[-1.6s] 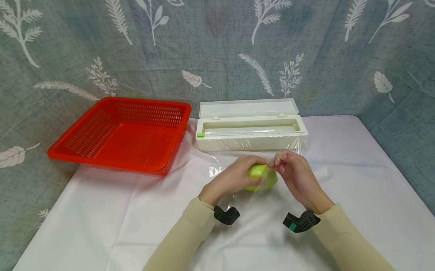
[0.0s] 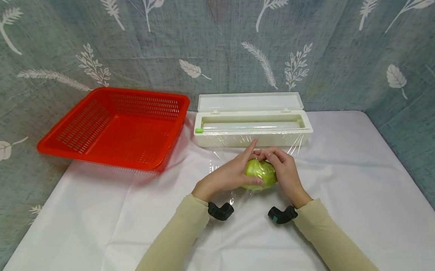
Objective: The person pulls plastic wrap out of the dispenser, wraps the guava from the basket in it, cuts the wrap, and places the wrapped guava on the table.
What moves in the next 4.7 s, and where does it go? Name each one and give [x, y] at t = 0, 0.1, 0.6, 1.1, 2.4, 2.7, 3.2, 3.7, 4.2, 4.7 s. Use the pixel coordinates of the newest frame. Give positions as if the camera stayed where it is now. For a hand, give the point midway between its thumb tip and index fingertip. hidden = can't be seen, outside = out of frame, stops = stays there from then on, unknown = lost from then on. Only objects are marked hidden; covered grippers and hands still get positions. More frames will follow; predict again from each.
clear plastic wrap sheet: [254, 163] [254, 163] [252, 163] [249, 163] [247, 161] [247, 161] [245, 160] [245, 161] [246, 160] [250, 160]
left hand: [251, 159] [250, 157] [245, 157] [242, 160] [226, 194] [223, 197] [215, 206] [207, 195] [210, 175] [215, 168]
right hand: [255, 155] [254, 155] [239, 167] [241, 173] [243, 169] stops

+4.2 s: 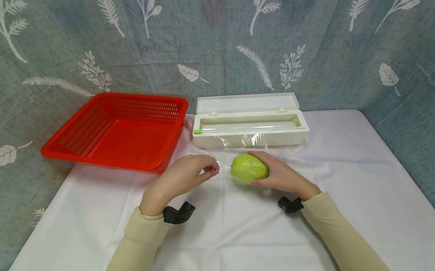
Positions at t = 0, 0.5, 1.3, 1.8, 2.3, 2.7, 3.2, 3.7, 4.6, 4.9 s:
left hand: [208, 174] [213, 167] [233, 158] [245, 152] [245, 152] [245, 152] [239, 153] [238, 152] [234, 151] [228, 145]

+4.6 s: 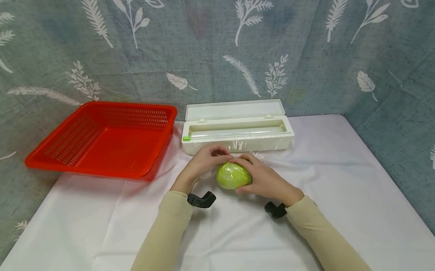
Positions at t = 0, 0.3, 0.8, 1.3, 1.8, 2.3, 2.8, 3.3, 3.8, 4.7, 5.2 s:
small green slide cutter: [186, 139] [186, 139] [186, 139] [186, 139] [186, 139] [187, 138] [187, 138] [188, 137] [189, 138] [193, 138] [196, 138]
left hand: [222, 156] [216, 150] [204, 136] [194, 132] [188, 133] [184, 137] [181, 137] [182, 138] [182, 137] [184, 138] [186, 139]

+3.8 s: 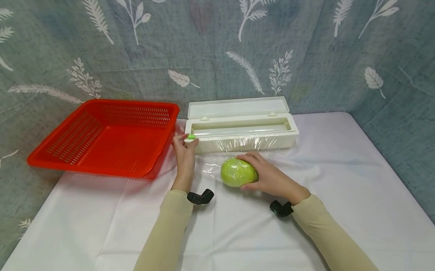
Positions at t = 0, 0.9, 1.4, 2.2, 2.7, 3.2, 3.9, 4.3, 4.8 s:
small green slide cutter: [192, 136] [196, 137] [199, 136] [204, 136] [203, 136] [204, 136] [206, 136] [208, 136] [213, 136]
left hand: [184, 136] [187, 136] [189, 137] [191, 137] [191, 136] [193, 137] [195, 136] [198, 136] [203, 137]

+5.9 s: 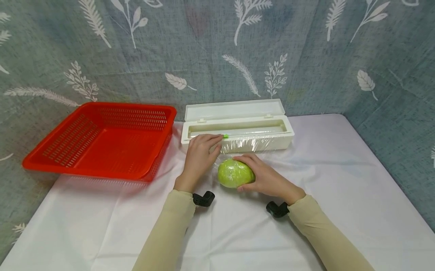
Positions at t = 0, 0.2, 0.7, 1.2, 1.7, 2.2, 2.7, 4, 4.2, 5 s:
small green slide cutter: [225, 136] [226, 136] [231, 136] [235, 135] stops
left hand: [214, 140] [215, 141] [218, 143] [217, 146] [229, 160] [231, 165] [231, 168] [228, 163] stops

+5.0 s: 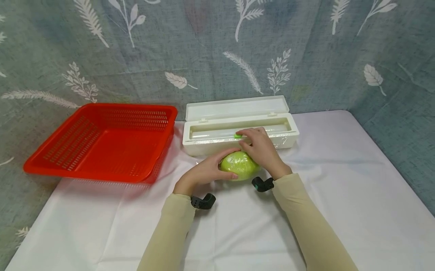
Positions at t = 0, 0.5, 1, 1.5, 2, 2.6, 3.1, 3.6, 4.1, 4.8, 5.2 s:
small green slide cutter: [238, 136] [238, 135] [239, 136] [243, 134] [258, 133] [269, 132] [270, 132] [293, 130] stops
right hand: [229, 138] [229, 137] [231, 136] [235, 135] [250, 133] [262, 133] [264, 133] [286, 128] [284, 139] [266, 146] [261, 143]

